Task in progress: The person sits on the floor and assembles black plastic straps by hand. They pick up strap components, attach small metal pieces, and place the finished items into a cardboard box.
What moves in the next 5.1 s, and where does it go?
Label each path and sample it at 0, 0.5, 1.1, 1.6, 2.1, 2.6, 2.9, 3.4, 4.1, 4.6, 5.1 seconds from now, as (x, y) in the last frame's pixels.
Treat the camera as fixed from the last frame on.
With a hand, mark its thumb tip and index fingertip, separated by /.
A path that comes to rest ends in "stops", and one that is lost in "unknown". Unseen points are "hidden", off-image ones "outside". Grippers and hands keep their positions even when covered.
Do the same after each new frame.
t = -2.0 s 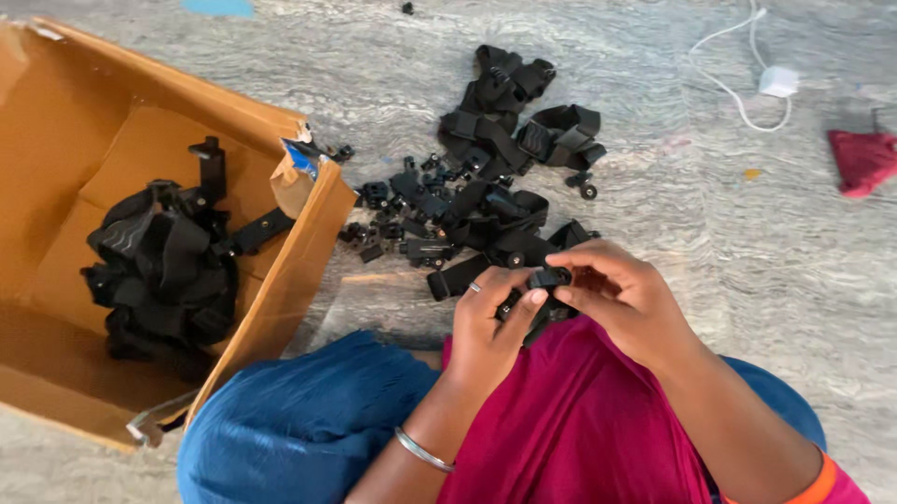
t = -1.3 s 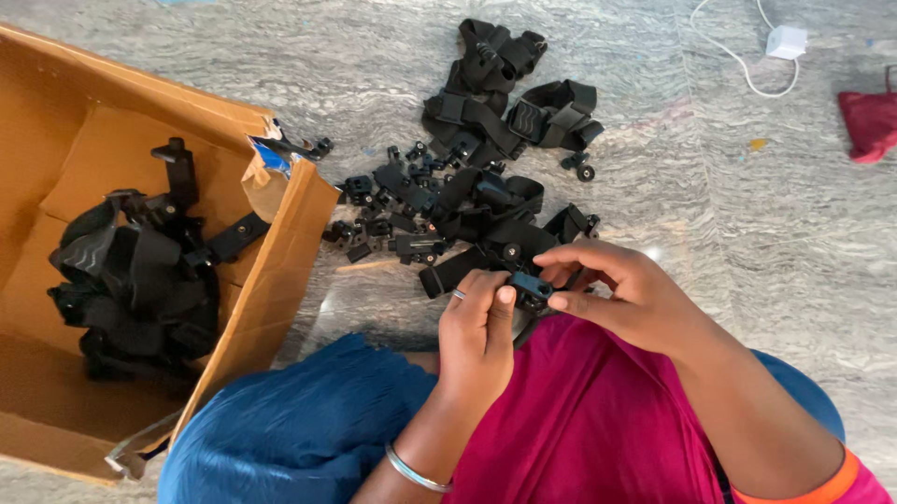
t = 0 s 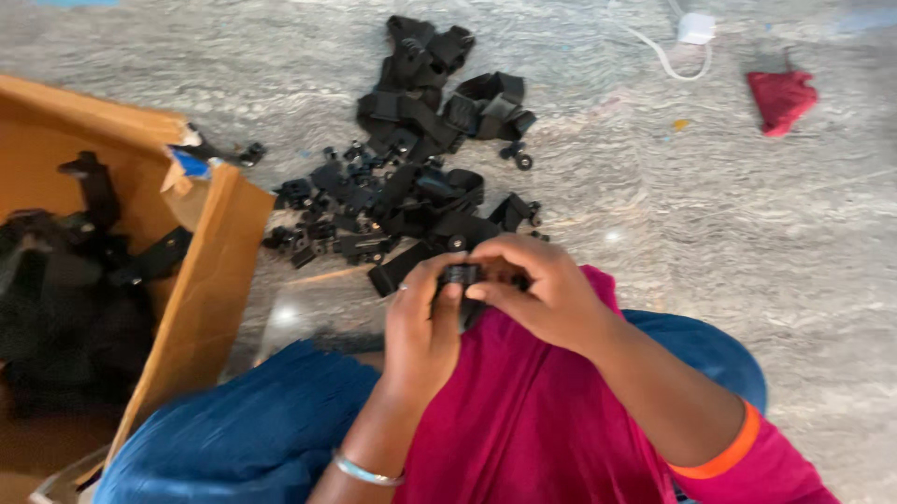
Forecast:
black head strap with mounting plate: (467, 308) (472, 295) (460, 329) (459, 330) (459, 332) (474, 324) (477, 330) (467, 312) (467, 300) (463, 285) (451, 293)
small black mount adapter: (462, 276) (455, 277) (446, 278) (439, 274) (439, 270) (453, 255) (466, 256) (457, 257) (454, 276) (462, 272) (452, 282)
black thumb screw: hidden (500, 252) (487, 263) (483, 267) (490, 265) hidden hidden hidden hidden hidden hidden
left hand: (452, 282)/(457, 259) (471, 302)/(461, 290) (441, 280)/(455, 263) (422, 275)/(447, 256) (431, 276)/(437, 245) (458, 274)/(450, 231) (478, 283)/(458, 230) (455, 272)/(451, 250) (449, 286)/(447, 257) (434, 298)/(448, 254) (430, 303)/(437, 263)
right hand: (475, 291)/(474, 266) (502, 259)/(505, 254) (505, 269)/(479, 240) (497, 280)/(477, 247) (480, 286)/(465, 255) (477, 254)/(466, 239) (494, 242)/(483, 247) (475, 269)/(458, 243) (474, 286)/(459, 256) (475, 290)/(467, 256) (474, 290)/(459, 266)

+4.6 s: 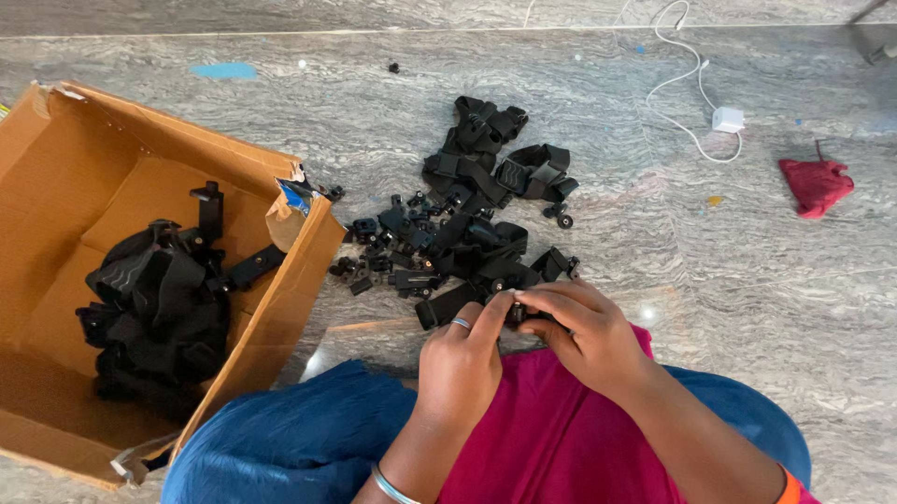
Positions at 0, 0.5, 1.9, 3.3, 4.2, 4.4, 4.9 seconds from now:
black head strap with mounting plate: (516, 322) (506, 327) (518, 428) (527, 391) (516, 378) (499, 373) (509, 373)
small black mount adapter: (516, 311) (508, 317) hidden (521, 356) (507, 331) (487, 311) (511, 335)
left hand: (489, 333)/(505, 293) (486, 336)/(497, 298) (527, 356)/(535, 361) (523, 374)/(508, 350) (501, 348)/(500, 321) (488, 323)/(485, 301) (499, 344)/(495, 319)
right hand: (526, 328)/(522, 295) (525, 328)/(515, 302) (539, 367)/(522, 345) (549, 358)/(537, 337) (530, 335)/(514, 311) (518, 339)/(493, 328) (537, 342)/(516, 314)

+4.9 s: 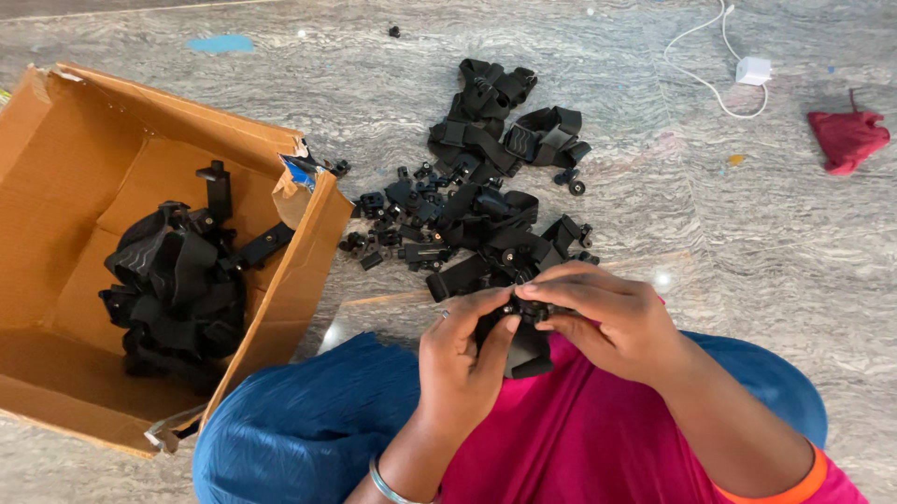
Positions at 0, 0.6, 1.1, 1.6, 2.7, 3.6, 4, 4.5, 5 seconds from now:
black head strap with mounting plate: (521, 346) (502, 323) (498, 317) (503, 326) (481, 301) (511, 283) (490, 284) (543, 289) (537, 262)
small black mount adapter: (523, 308) (509, 295) (499, 285) (505, 290) (456, 278) (467, 264) (440, 239) (547, 265) (540, 241)
left hand: (511, 318)/(506, 292) (476, 314)/(492, 277) (479, 295)/(482, 272) (495, 303)/(492, 274) (464, 278)/(449, 259) (484, 260)/(464, 237) (467, 236)/(446, 224) (540, 273)/(539, 249) (545, 261)/(530, 233)
right hand: (550, 314)/(528, 286) (534, 297)/(508, 277) (517, 290)/(498, 269) (519, 301)/(515, 268) (376, 187)/(360, 184) (673, 386)/(677, 336) (644, 347)/(665, 301) (575, 292)/(569, 240) (566, 260)/(559, 234)

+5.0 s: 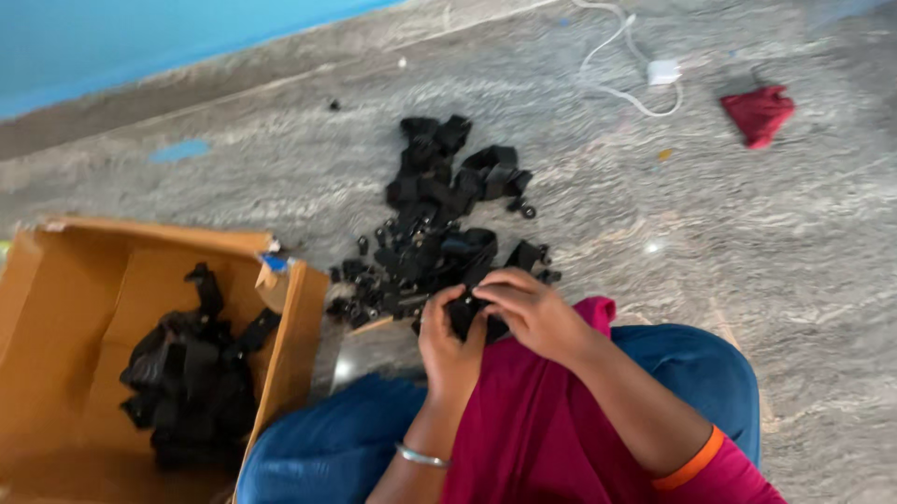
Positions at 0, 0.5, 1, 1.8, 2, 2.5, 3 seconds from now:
black head strap with mounting plate: (474, 318) (467, 336) (467, 323) (471, 330) (467, 335) (468, 346) (477, 365)
small black mount adapter: (469, 300) (466, 314) (469, 300) (471, 308) (466, 313) (470, 328) (473, 341)
left hand: (482, 315)/(461, 293) (454, 318)/(452, 303) (464, 313)/(455, 282) (461, 320)/(458, 304) (459, 322)/(451, 306) (457, 344)/(461, 318) (464, 350)/(458, 326)
right hand: (496, 312)/(480, 293) (482, 320)/(473, 305) (471, 309)/(466, 286) (480, 319)/(481, 288) (481, 323)/(477, 295) (490, 335)/(473, 317) (491, 348)/(474, 330)

